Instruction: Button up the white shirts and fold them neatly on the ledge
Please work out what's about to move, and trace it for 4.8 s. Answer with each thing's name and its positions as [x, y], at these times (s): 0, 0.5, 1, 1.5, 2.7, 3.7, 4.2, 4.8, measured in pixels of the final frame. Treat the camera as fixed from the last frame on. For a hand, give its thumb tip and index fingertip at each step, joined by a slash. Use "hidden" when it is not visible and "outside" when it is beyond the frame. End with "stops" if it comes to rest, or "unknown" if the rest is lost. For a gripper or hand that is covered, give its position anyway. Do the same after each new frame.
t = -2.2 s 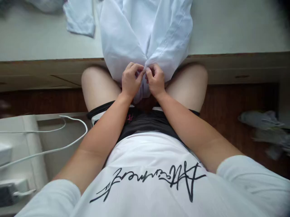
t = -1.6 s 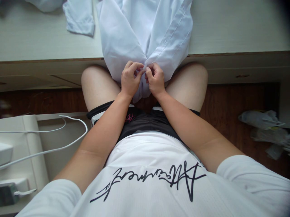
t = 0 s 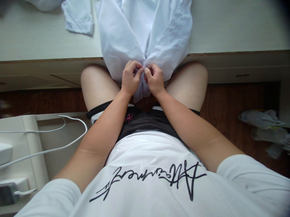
right hand: [146, 66]/[144, 73] [142, 69]/[143, 75] [139, 71]/[142, 75] [141, 69]/[143, 74] [146, 62]/[147, 72] stops

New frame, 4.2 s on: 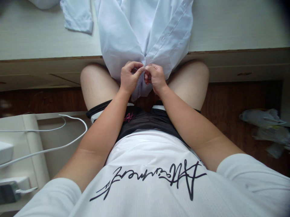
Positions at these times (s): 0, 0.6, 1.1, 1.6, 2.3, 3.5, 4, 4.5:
right hand: [145, 60]/[146, 71] [145, 60]/[146, 71] [143, 62]/[145, 71] [143, 64]/[145, 72] [141, 66]/[143, 72] [142, 65]/[144, 72] [142, 65]/[142, 70] [145, 64]/[144, 70]

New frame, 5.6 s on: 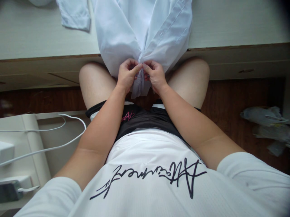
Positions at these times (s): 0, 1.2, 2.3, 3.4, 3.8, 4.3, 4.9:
white button-up shirt: [142, 33] [144, 35] [145, 37] [143, 38] stops
left hand: [142, 63]/[139, 65] [144, 63]/[139, 65] [148, 67]/[146, 70] [141, 67]/[137, 67] [139, 60]/[137, 65] [137, 57]/[134, 64] [137, 57]/[135, 65]
right hand: [143, 63]/[140, 65] [144, 63]/[143, 60] [149, 58]/[146, 67] [145, 59]/[145, 61] [149, 57]/[146, 62] [150, 57]/[149, 63] [145, 61]/[145, 63]

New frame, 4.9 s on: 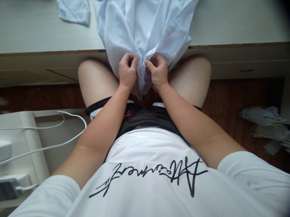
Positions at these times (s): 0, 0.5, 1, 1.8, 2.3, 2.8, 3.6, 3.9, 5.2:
left hand: [138, 54]/[135, 62] [142, 55]/[136, 63] [145, 55]/[140, 62] [147, 62]/[139, 66] unknown

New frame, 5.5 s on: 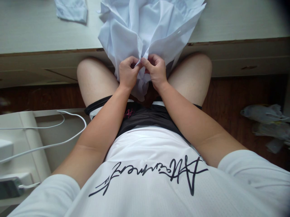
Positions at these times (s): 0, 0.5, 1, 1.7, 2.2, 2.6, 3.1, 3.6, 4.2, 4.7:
left hand: [146, 59]/[140, 65] [138, 52]/[138, 64] [140, 53]/[137, 64] [142, 55]/[138, 63] [139, 52]/[137, 61] [136, 51]/[135, 61] [137, 51]/[137, 58] [145, 55]/[142, 61] [142, 58]/[139, 60] [142, 60]/[139, 61]
right hand: [141, 57]/[143, 62] [133, 73]/[140, 74] [134, 67]/[140, 68] [141, 56]/[142, 63] [149, 51]/[147, 61] [152, 49]/[152, 62] [150, 51]/[151, 62] [145, 53]/[149, 61] [146, 53]/[147, 61] [140, 59]/[145, 65]

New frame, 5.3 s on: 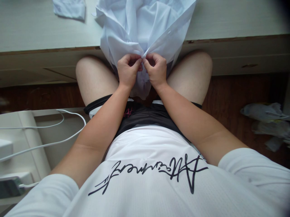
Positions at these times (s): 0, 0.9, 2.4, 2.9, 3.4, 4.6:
left hand: [144, 57]/[141, 58] [138, 54]/[137, 57] [142, 57]/[142, 55] [143, 57]/[143, 57] [146, 60]/[144, 59] [145, 59]/[143, 60]
right hand: [141, 56]/[144, 61] [141, 60]/[138, 62] [141, 58]/[139, 60] [142, 58]/[141, 61] [143, 56]/[144, 61] [142, 55]/[143, 56]

